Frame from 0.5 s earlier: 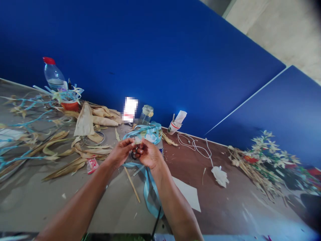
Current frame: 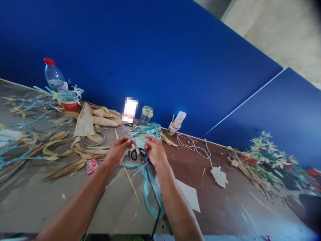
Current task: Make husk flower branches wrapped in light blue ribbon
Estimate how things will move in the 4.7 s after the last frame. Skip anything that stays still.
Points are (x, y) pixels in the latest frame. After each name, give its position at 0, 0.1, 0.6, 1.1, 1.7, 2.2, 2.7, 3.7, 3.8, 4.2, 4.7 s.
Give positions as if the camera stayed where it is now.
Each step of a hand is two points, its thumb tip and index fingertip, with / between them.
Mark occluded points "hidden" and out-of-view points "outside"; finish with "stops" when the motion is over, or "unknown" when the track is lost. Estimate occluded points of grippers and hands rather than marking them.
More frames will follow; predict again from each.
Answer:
left hand: (132, 140)/(131, 140) (132, 141)/(131, 140) (134, 142)/(133, 141) (135, 143)/(135, 143) (135, 141)/(137, 142) (134, 144)/(135, 147) stops
right hand: (146, 138)/(147, 139) (140, 141)/(140, 139) (136, 138)/(136, 140) (138, 139)/(139, 142) (139, 139)/(140, 141) (137, 139)/(138, 143) (137, 140)/(137, 143) (137, 137)/(135, 141) (136, 138)/(134, 141) (137, 139)/(136, 143) (141, 137)/(142, 141)

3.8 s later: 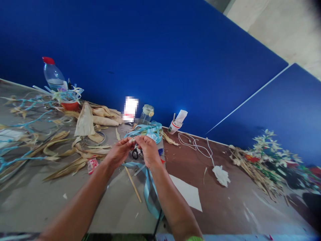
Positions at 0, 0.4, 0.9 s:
right hand: (136, 137)/(135, 140) (137, 138)/(137, 143) (141, 136)/(143, 140)

